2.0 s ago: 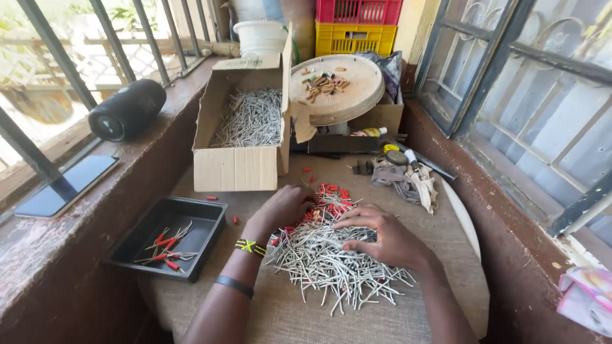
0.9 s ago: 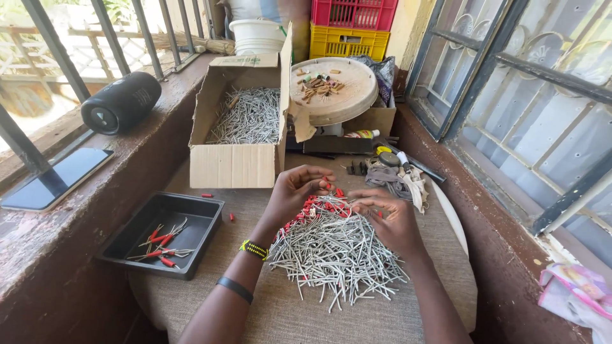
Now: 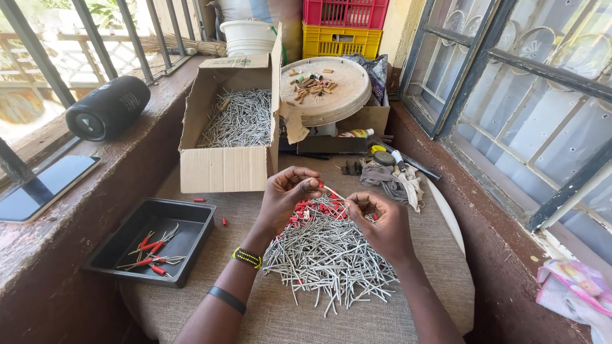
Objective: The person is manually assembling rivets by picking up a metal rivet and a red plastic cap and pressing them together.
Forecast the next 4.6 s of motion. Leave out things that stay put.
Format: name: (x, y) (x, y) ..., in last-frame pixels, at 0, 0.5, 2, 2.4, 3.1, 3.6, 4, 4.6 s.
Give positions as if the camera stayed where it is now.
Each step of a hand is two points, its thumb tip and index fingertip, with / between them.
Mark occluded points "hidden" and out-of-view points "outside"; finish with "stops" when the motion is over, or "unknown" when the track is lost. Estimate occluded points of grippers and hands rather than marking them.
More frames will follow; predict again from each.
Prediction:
right hand: (349, 203)/(346, 203) (349, 210)/(344, 196) (345, 208)/(344, 212) (341, 210)/(340, 217) (363, 202)/(344, 187) (353, 202)/(350, 198) (348, 195)/(352, 192) (352, 199)/(353, 194)

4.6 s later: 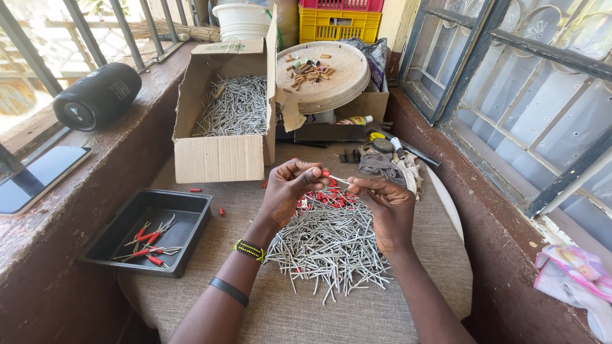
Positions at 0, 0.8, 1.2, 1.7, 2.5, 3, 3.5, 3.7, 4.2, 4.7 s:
red plastic cap: (324, 173) (330, 174) (338, 179) (330, 172) (320, 172) (319, 170) (322, 171) (322, 170) (322, 171) (332, 183)
grey metal rivet wire: (335, 179) (345, 172) (347, 179) (340, 171) (330, 173) (329, 170) (331, 170) (331, 170) (334, 171) (341, 182)
grey metal rivet wire: (341, 181) (347, 179) (348, 181) (341, 175) (330, 176) (329, 174) (331, 174) (331, 174) hidden hidden
grey metal rivet wire: hidden hidden hidden hidden (359, 194) (346, 169) (346, 176) (345, 177) (342, 179) (348, 185)
left hand: (318, 172)/(320, 165) (327, 175)/(324, 163) (336, 181)/(334, 171) (327, 173)/(324, 164) (315, 167)/(316, 166) (313, 165)/(315, 167) (319, 165)/(317, 167) (319, 165)/(317, 166) (323, 169)/(323, 169) (329, 185)/(327, 180)
right hand: (352, 187)/(353, 182) (360, 180)/(364, 174) (351, 186)/(359, 178) (336, 192)/(357, 167) (372, 183)/(368, 186) (365, 184)/(368, 176) (362, 179)/(356, 176) (360, 181)/(355, 178) stops

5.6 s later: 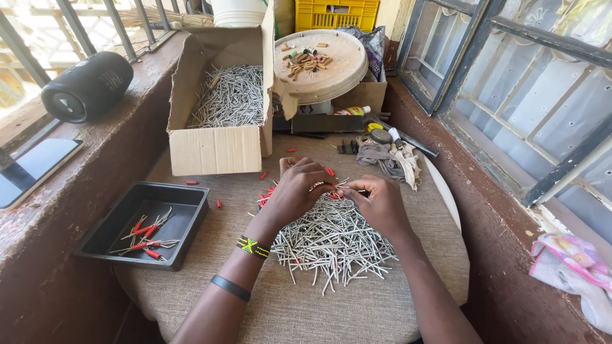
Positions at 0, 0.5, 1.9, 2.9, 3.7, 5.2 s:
red plastic cap: (334, 192) (329, 185) hidden (155, 239) stops
left hand: (335, 191)/(334, 188) (334, 189)/(331, 184) (189, 193)/(191, 189) (299, 186)/(299, 185) (318, 171)/(319, 165) (321, 178)/(322, 173)
right hand: (344, 188)/(339, 188) (348, 191)/(337, 188) (348, 183)/(345, 177) (325, 218)/(324, 198) (343, 190)/(337, 185) (342, 180)/(343, 175)

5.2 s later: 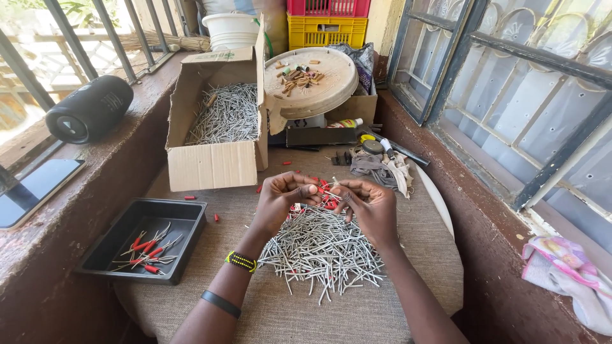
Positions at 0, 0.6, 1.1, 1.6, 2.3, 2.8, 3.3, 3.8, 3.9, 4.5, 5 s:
grey metal rivet wire: (332, 195) (326, 191) (325, 188) (325, 185) (328, 184) (330, 184) (325, 183) (323, 179) (323, 180) (324, 182) (327, 189)
right hand: (336, 190)/(337, 185) (333, 194)/(334, 187) (347, 189)/(340, 182) (340, 190)/(336, 187) (340, 188)/(334, 186) (342, 188)/(342, 184) (342, 189)/(340, 184) (335, 189)/(331, 193) (334, 191)/(329, 193) (349, 190)/(337, 184) (349, 190)/(339, 189)

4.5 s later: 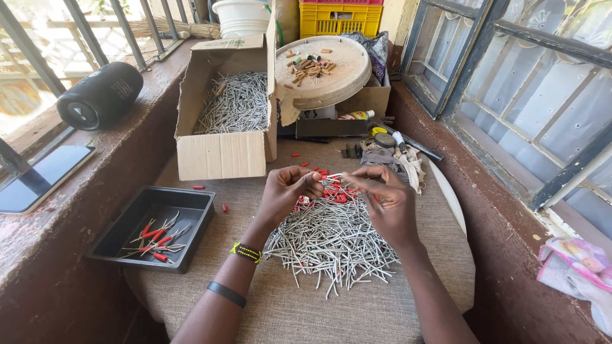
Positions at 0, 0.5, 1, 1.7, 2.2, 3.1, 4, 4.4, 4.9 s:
red plastic cap: (322, 176) (324, 182) (326, 182) (331, 177) (328, 176) (323, 179) (122, 250) stops
left hand: (319, 176)/(321, 178) (325, 181)/(327, 183) (326, 181)/(328, 181) (331, 182)/(330, 175) (328, 177)/(330, 171) (324, 179)/(326, 175) (277, 179)/(291, 177) (317, 202)/(318, 201) (315, 185)/(323, 175)
right hand: (360, 184)/(348, 178) (360, 184)/(350, 183) (351, 188)/(347, 183) (347, 189)/(366, 174) (343, 188)/(366, 163) (344, 187)/(338, 187) (328, 218)/(325, 197) (337, 223)/(333, 211) (356, 184)/(348, 174)

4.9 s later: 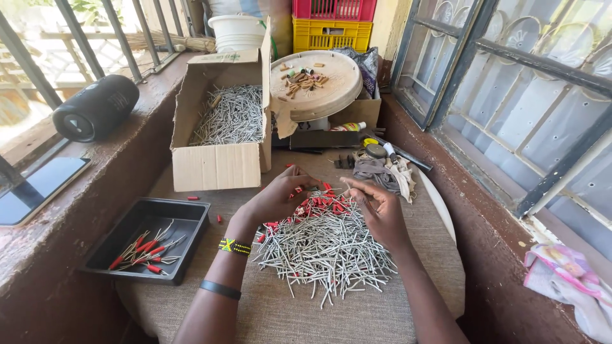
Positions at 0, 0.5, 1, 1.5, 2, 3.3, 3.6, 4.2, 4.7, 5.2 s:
grey metal rivet wire: hidden hidden (338, 185) (335, 191) (335, 189) (331, 183) (334, 183) (322, 180) (335, 185) (337, 187)
left hand: (310, 195)/(317, 185) (325, 185)/(327, 177) (327, 182)/(329, 177) (326, 185)/(330, 182) (322, 184)/(327, 181) (315, 181)/(321, 177) (317, 183)/(323, 179) (308, 179)/(314, 175) (320, 186)/(326, 181) (325, 188)/(329, 182)
right hand: (349, 194)/(342, 184) (345, 195)/(337, 188) (347, 190)/(346, 182) (339, 195)/(331, 183) (347, 196)/(347, 182) (341, 191)/(344, 186) (339, 197)/(343, 183) (342, 209)/(338, 212) (353, 191)/(356, 185) (345, 192)/(347, 187)

